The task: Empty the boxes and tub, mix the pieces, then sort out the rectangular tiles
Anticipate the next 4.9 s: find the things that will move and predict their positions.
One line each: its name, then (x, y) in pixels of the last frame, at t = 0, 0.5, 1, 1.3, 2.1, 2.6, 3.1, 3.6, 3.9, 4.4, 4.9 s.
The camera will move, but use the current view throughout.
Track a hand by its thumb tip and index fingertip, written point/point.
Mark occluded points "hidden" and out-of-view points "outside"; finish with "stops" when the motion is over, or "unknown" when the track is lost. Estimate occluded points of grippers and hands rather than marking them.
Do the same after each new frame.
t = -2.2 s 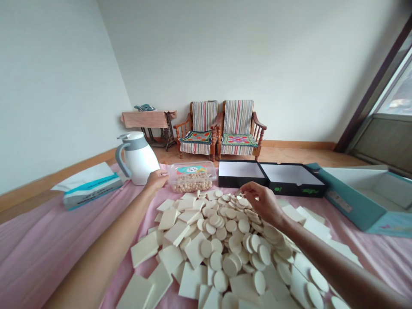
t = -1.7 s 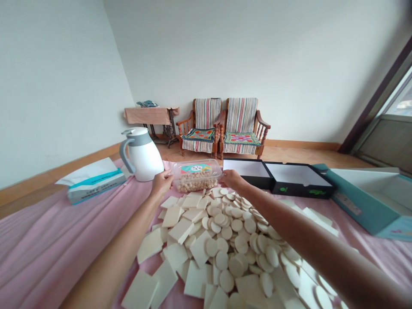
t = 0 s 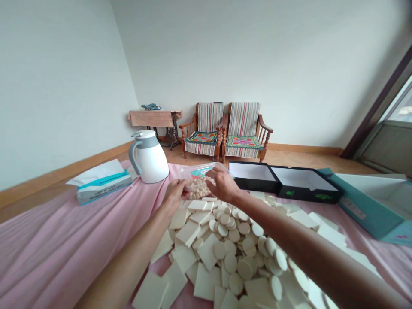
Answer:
clear plastic tub of wooden beads: (202, 185) (189, 177) (191, 200) (196, 200) (181, 189) (185, 191) stops
clear plastic lid with colorful label: (202, 172) (190, 163) (197, 183) (202, 185) (183, 178) stops
pile of square and round wooden tiles: (237, 246) (237, 246) (237, 246) (242, 247) (243, 246) (244, 247) (247, 243) (250, 243) (256, 240) stops
left hand: (187, 176)/(188, 178) (166, 178)/(159, 177) (164, 196)/(156, 194) (167, 199)/(157, 197) (164, 187)/(158, 187) outside/(292, 289) (261, 276)/(268, 232) (244, 226)/(240, 193) outside/(263, 296) (246, 297)/(265, 303) (258, 244)/(266, 229)
right hand: (209, 181)/(206, 179) (275, 294)/(256, 236) outside outside outside/(285, 263) outside/(275, 269) (269, 279)/(259, 232) (260, 229)/(252, 207) outside outside outside

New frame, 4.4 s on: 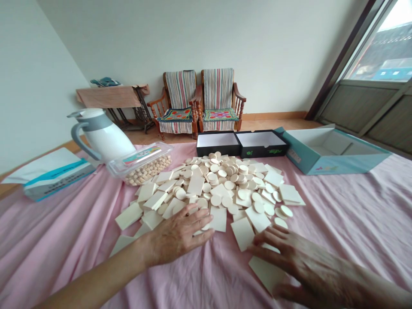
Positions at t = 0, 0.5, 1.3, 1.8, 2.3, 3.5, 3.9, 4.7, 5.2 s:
clear plastic tub of wooden beads: (145, 167) (145, 167) (145, 167) (145, 168) (147, 167) (203, 184) (201, 183) (197, 182) (196, 181)
clear plastic lid with colorful label: (142, 156) (142, 156) (142, 156) (142, 156) (143, 155) (200, 171) (199, 170) (196, 171) (194, 171)
pile of square and round wooden tiles: (211, 194) (212, 194) (210, 193) (210, 203) stops
left hand: (200, 234)/(214, 234) (209, 197)/(217, 184) (226, 239)/(226, 203) (137, 170)/(134, 163) (139, 168)/(138, 165) (172, 191)/(178, 186) (171, 190)/(179, 186) (216, 218)/(221, 204) (219, 216)/(225, 216)
right hand: (276, 288)/(249, 256) (267, 275)/(250, 243) (224, 187)/(224, 168) (228, 196)/(222, 188) (229, 199)/(221, 191) (237, 196)/(236, 194) (234, 201)/(234, 198) (222, 202)/(225, 209) (225, 205)/(230, 212)

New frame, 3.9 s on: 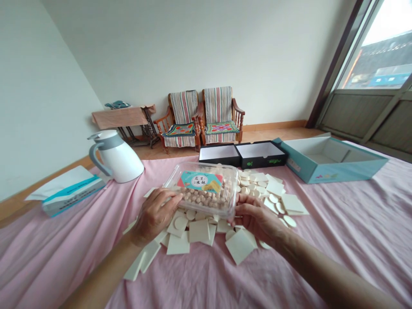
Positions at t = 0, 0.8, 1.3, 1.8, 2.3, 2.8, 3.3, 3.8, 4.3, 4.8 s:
clear plastic tub of wooden beads: (203, 194) (200, 193) (198, 192) (199, 192) (198, 193) (198, 192) (199, 193) (202, 194) (209, 191) (211, 191)
left hand: (176, 201)/(184, 197) (217, 227)/(222, 213) (221, 225)/(226, 225) (222, 223)/(227, 212) (217, 227)/(227, 210) (222, 221)/(229, 204) (227, 222)/(233, 209) (213, 214)/(218, 210) (199, 199)/(203, 200) (213, 202)/(207, 205)
right hand: (234, 210)/(234, 207) (223, 211)/(226, 218) (225, 214)/(231, 221) (223, 214)/(229, 220) (219, 216)/(228, 223) (221, 211)/(227, 220) (225, 210)/(232, 218) (233, 209)/(239, 212) (242, 203)/(247, 205) (245, 197)/(250, 200)

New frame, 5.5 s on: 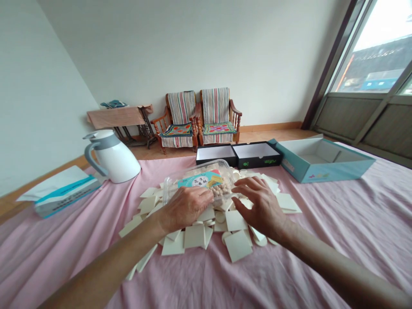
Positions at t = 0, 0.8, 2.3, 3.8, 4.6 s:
left hand: (213, 200)/(206, 207) (211, 200)/(205, 207) (175, 199)/(177, 202) (172, 199)/(173, 207) (173, 196)/(175, 200)

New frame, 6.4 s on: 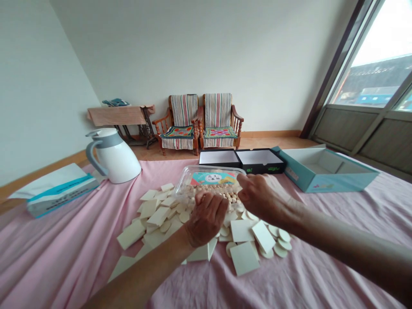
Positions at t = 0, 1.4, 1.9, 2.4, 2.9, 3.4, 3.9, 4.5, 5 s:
clear plastic tub of wooden beads: (212, 191) (209, 196) (206, 194) (207, 196) (207, 196) (207, 196) (207, 196) (207, 193) (240, 166)
clear plastic lid with colorful label: (212, 179) (208, 175) (147, 148) (103, 188) (77, 213) stops
left hand: (223, 203)/(225, 206) (184, 190)/(182, 183) (154, 175)/(160, 177) (63, 199)/(63, 207) (33, 234)/(19, 246) (24, 240)/outside unknown
right hand: (243, 189)/(242, 190) (236, 198)/(233, 196) (236, 196)/(232, 196) (245, 194)/(241, 192) (246, 194)/(243, 193) (248, 196)/(245, 194) (251, 191)/(247, 190) (230, 194)/(232, 197) (262, 167)/(260, 167)

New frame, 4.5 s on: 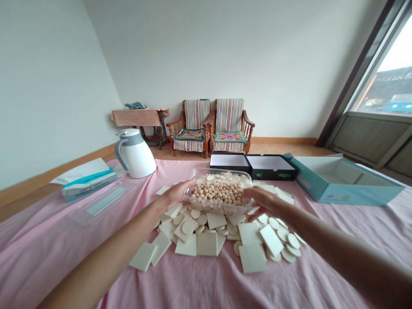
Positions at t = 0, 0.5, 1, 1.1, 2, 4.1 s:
clear plastic tub of wooden beads: (218, 191) (250, 168) (251, 176) (251, 175) (230, 174) (241, 172)
left hand: (197, 179)/(200, 188) (224, 180)/(223, 184) (222, 226)/(225, 213) (219, 230)/(221, 217) (221, 186)/(207, 167) (230, 250)/(235, 216)
right hand: (240, 193)/(242, 198) (273, 171)/(271, 171) (274, 181)/(272, 177) (272, 182)/(270, 178) (246, 182)/(255, 165) (258, 180)/(267, 163)

